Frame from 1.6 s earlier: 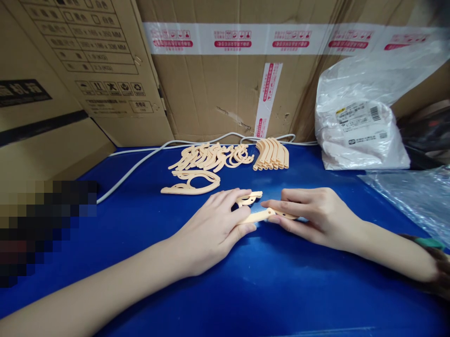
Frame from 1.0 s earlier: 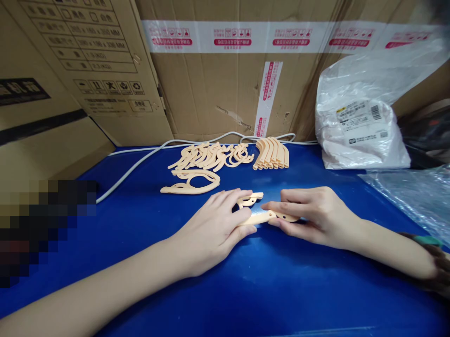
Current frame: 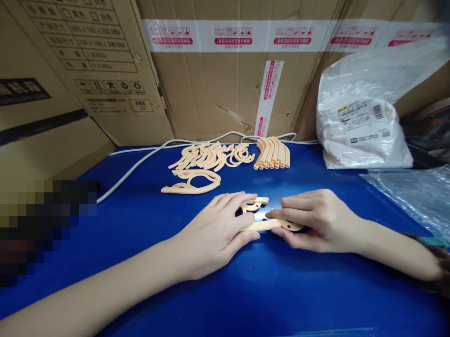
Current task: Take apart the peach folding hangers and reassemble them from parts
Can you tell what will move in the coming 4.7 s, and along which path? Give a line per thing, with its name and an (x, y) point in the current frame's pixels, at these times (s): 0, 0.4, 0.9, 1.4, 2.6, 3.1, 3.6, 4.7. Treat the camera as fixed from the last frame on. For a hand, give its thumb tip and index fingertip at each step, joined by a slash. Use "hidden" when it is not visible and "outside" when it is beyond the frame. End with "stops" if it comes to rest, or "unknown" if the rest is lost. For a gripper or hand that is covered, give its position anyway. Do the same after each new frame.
peach folding hanger: (259, 221) (254, 240) (249, 236) (250, 228) (245, 231) (245, 228) (246, 219) (250, 219)
left hand: (258, 234)/(262, 225) (247, 219)/(257, 212) (248, 217)/(251, 199) (248, 215)/(248, 198) (244, 206)/(248, 190) (240, 202)/(248, 192) (242, 204)/(251, 195) (240, 211)/(255, 192)
right hand: (278, 228)/(272, 222) (281, 261)/(303, 250) (275, 261)/(289, 241) (273, 237)/(278, 228) (279, 259)/(261, 253) (279, 242)/(263, 243) (280, 222)/(261, 219) (276, 211)/(264, 206)

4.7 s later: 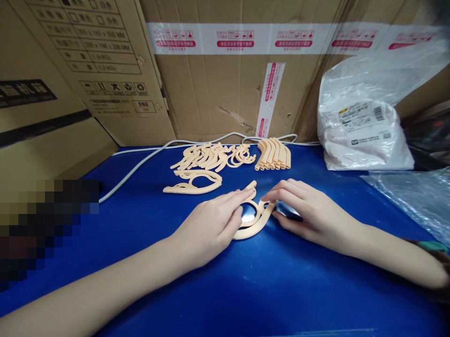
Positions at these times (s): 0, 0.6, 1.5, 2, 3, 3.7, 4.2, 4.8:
peach folding hanger: (252, 219) (265, 221) (259, 223) (260, 223) (226, 171) (197, 178) stops
left hand: (241, 211)/(257, 192) (242, 220)/(255, 191) (261, 243)/(258, 197) (262, 246)/(260, 197) (228, 196)/(225, 142) (193, 188)/(195, 158) stops
right hand: (277, 211)/(265, 206) (268, 233)/(262, 203) (273, 254)/(254, 223) (274, 255)/(252, 220) (287, 194)/(277, 181) (272, 217)/(261, 204) stops

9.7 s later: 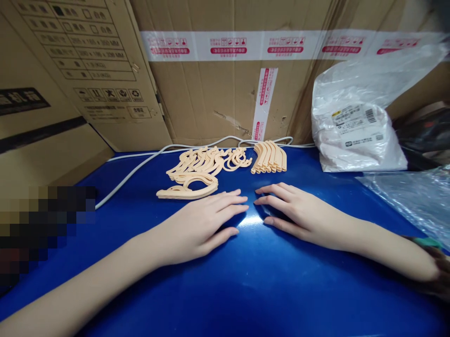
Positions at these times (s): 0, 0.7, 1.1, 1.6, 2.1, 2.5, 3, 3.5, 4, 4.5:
peach hanger hook: hidden hidden hidden (233, 156) (238, 148) (246, 159) (254, 212) (253, 218) (253, 217) (249, 196)
curved peach hanger arm: (282, 154) (282, 154) (282, 154) (282, 154) (282, 154) (282, 154) (282, 154) (282, 154) (282, 155) (276, 209)
left hand: (238, 234)/(250, 211) (235, 233)/(245, 211) (234, 234)/(245, 212) (233, 234)/(244, 212) (234, 234)/(245, 212) (234, 234)/(245, 212) (234, 227)/(246, 195) (235, 222)/(240, 219) (235, 224)/(242, 217) (227, 208)/(237, 197)
right hand: (267, 222)/(256, 207) (260, 213)/(253, 202) (238, 159)/(243, 160) (234, 156)/(242, 157) (242, 151)/(246, 155) (253, 170)/(254, 173) (270, 222)/(273, 228) (270, 222)/(267, 223) (294, 175)/(289, 174) (283, 236)/(268, 240)

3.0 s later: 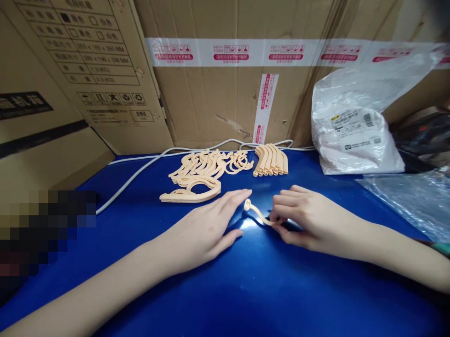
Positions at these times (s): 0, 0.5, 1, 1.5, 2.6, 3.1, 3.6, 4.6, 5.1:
peach hanger hook: (260, 215) (260, 221) (260, 221) (256, 200) (268, 186) (274, 189) (273, 198) stops
curved peach hanger arm: (283, 156) (283, 156) (284, 158) (284, 212) (243, 229) (238, 231) (233, 242) (231, 236) (232, 233)
left hand: (241, 230)/(253, 199) (242, 225)/(246, 222) (242, 228)/(248, 220) (235, 212)/(244, 200) (260, 248)/(260, 210) (252, 236)/(245, 221) (245, 237)/(234, 240) (244, 233)/(238, 236) (243, 234)/(237, 240)
right hand: (277, 225)/(279, 231) (278, 225)/(274, 226) (297, 178)/(292, 177) (292, 239)/(276, 243) (279, 184)/(266, 182) (275, 200)/(268, 195) (272, 211)/(265, 206) stops

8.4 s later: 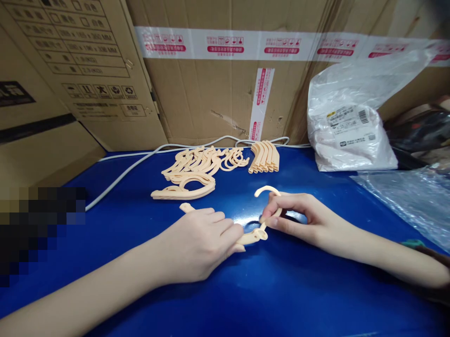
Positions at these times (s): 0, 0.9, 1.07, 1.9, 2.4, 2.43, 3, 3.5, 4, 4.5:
peach hanger hook: (270, 207) (269, 210) (269, 210) (269, 206) (252, 187) (249, 186) (232, 182) (237, 190) stops
curved peach hanger arm: (221, 233) (221, 235) (221, 235) (218, 230) (217, 229) (216, 230) (203, 237) (204, 241) stops
left hand: (243, 245)/(227, 248) (244, 245)/(230, 248) (244, 245)/(228, 248) (244, 240)/(234, 237) (237, 225)/(244, 214) (238, 224)/(242, 212) (237, 203)/(234, 209) (237, 211)/(237, 214) stops
right hand: (264, 220)/(264, 229) (262, 222)/(261, 230) (262, 222)/(264, 232) (260, 218)/(261, 227) (272, 193)/(260, 181) (275, 183)/(266, 175) (271, 149)/(279, 152) stops

